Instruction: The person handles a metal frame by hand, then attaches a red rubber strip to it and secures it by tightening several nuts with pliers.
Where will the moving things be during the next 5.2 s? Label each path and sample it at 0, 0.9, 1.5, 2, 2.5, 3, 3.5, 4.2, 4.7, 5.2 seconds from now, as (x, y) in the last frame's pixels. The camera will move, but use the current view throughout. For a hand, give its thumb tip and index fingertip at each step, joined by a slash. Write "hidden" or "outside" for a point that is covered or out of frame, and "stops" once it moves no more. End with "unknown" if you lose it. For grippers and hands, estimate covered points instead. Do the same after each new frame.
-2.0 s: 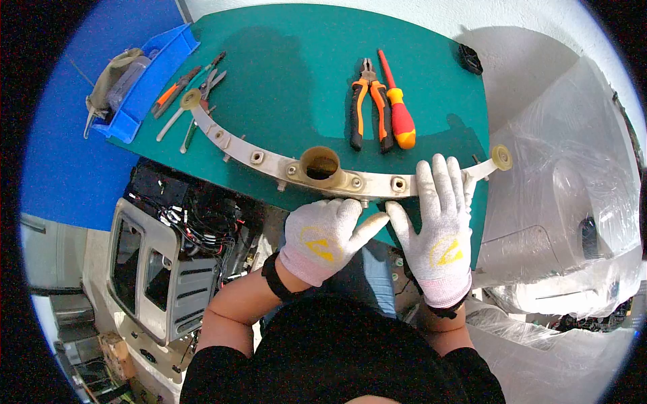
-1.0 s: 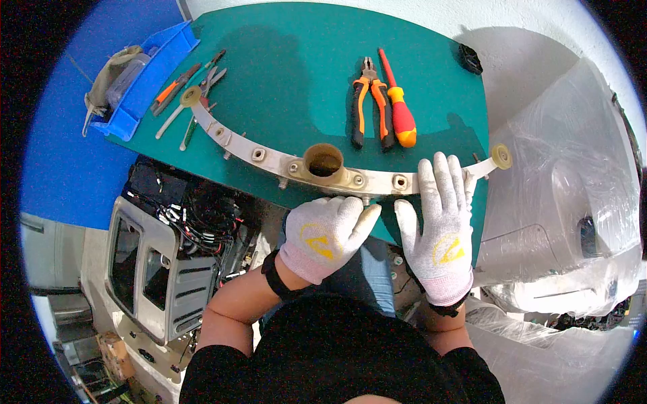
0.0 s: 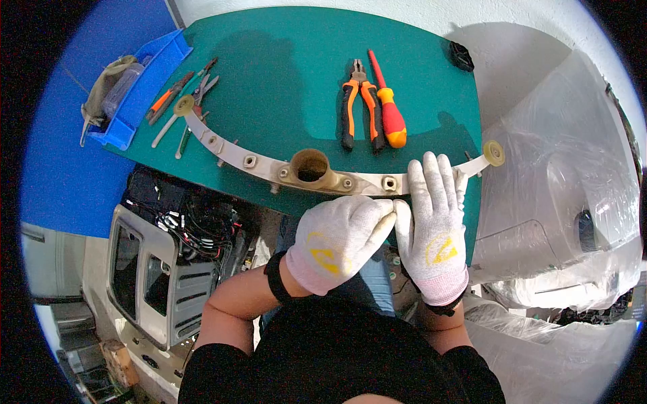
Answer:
left hand: (389, 223)/(389, 211) (382, 223)/(386, 218) (363, 225)/(369, 214) (384, 224)/(387, 211) (393, 221)/(393, 212) (381, 228)/(385, 220) (377, 229)/(379, 223) (373, 230)/(378, 208) (390, 223)/(386, 216) (372, 235)/(368, 232)

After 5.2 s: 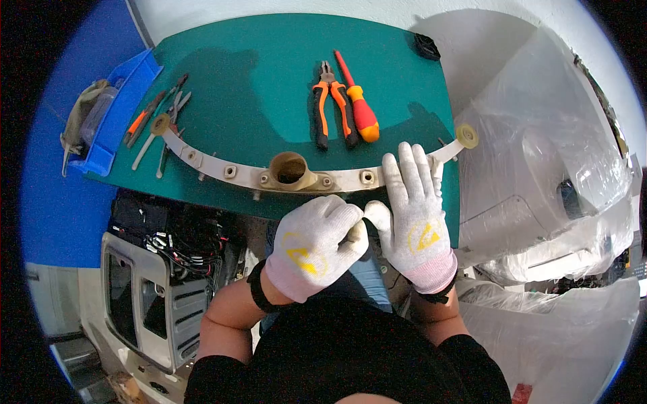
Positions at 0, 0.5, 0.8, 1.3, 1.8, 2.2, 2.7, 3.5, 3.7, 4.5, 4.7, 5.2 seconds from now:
left hand: (357, 229)/(352, 225) (351, 228)/(354, 222) (350, 234)/(350, 226) (347, 233)/(351, 220) (361, 219)/(369, 188) (354, 220)/(359, 209) (340, 230)/(344, 225) (333, 231)/(341, 207) (342, 235)/(350, 221) (346, 226)/(347, 219) (347, 227)/(346, 221) (353, 228)/(346, 223)

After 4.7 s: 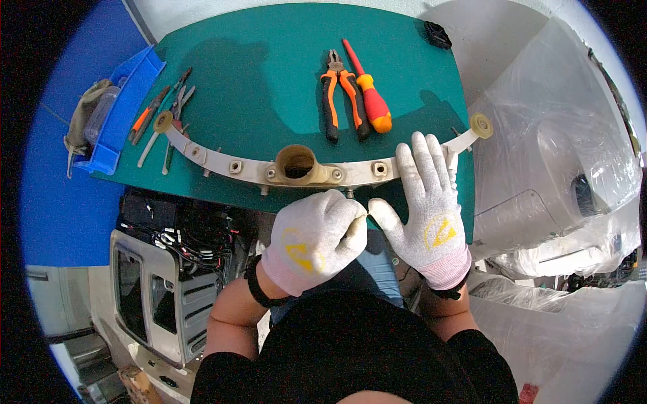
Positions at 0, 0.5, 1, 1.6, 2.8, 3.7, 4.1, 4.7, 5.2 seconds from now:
left hand: (359, 223)/(357, 217) (365, 224)/(357, 218) (349, 210)/(354, 197) (366, 223)/(369, 204) (263, 207)/(252, 193) (273, 192)/(262, 194) (274, 192)/(260, 193) (272, 191)/(261, 198) (279, 197)/(267, 192)

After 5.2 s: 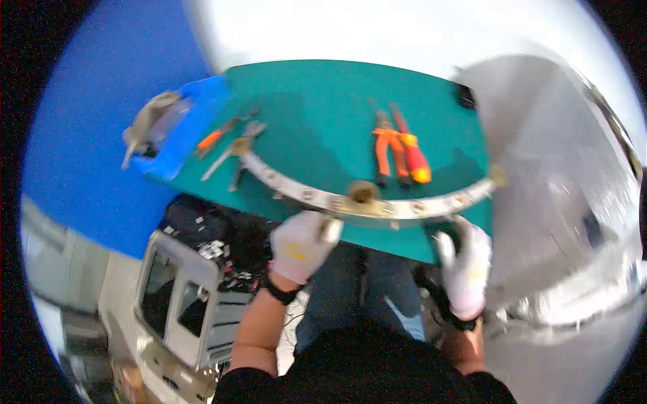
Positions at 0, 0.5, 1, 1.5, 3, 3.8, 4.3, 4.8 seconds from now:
left hand: (336, 224)/(327, 219) (310, 218)/(301, 214) (281, 201)/(276, 196) (282, 200)/(277, 199) (246, 172)/(242, 163) (252, 171)/(249, 169) stops
right hand: (441, 237)/(455, 218) (453, 225)/(458, 222) (453, 223)/(457, 224) (451, 223)/(455, 224) (452, 223)/(455, 226) (459, 223)/(460, 227) stops

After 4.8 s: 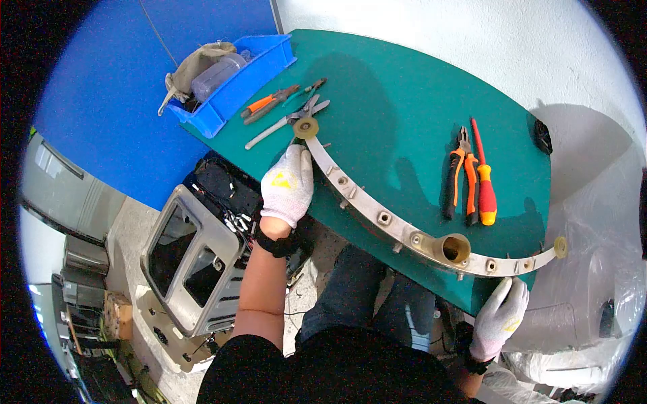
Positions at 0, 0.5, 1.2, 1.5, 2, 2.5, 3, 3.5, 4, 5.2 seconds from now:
left hand: (307, 154)/(303, 157) (302, 155)/(299, 154) (303, 153)/(300, 154) (301, 153)/(298, 154) (303, 154)/(299, 156) (303, 150)/(299, 152) (343, 226)/(332, 209) (394, 253)/(384, 249) (394, 254)/(384, 251) (398, 258)/(381, 255)
right hand: (508, 281)/(507, 284) (506, 281)/(508, 282) (504, 282)/(505, 285) (503, 282)/(505, 285) (504, 280)/(505, 285) (504, 280)/(505, 284) (503, 281)/(505, 284) (504, 280)/(504, 283) (516, 298)/(517, 298) (445, 191)/(475, 185)

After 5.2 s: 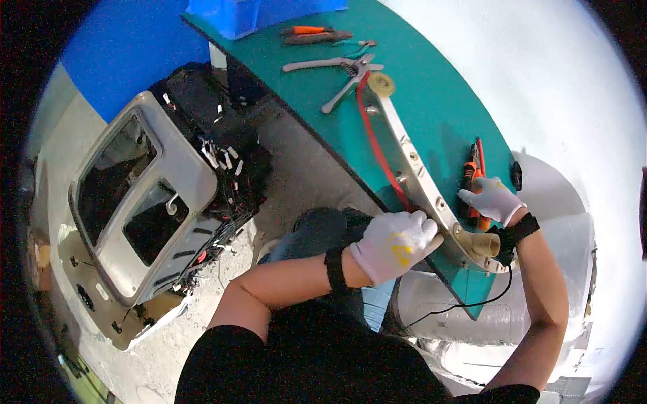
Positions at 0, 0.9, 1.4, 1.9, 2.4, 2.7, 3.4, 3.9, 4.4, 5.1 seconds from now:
curved metal frame with red rubber strip: (457, 238) (457, 238) (468, 245) (447, 240) (453, 236) (455, 232) (449, 230) (451, 227) (445, 231) (442, 231)
orange and black combination pliers: (473, 177) (543, 205) (515, 288) (513, 300) (502, 307) (495, 306) (479, 291) (479, 279) (471, 283) (468, 280)
left hand: (438, 241)/(424, 235) (435, 241)/(428, 236) (443, 231)/(474, 207) (414, 226)/(430, 208) (421, 215)/(444, 206) (427, 207)/(449, 200) (417, 212)/(439, 204) (415, 212)/(439, 200) (406, 224)/(429, 209) (405, 222)/(426, 209)
right hand: (461, 193)/(478, 196) (545, 226)/(533, 210) (494, 321)/(501, 296) (492, 330)/(501, 297) (480, 331)/(494, 301) (469, 330)/(484, 303) (470, 320)/(485, 294) (477, 309)/(489, 286) (474, 312)/(483, 292) (470, 304)/(478, 295)

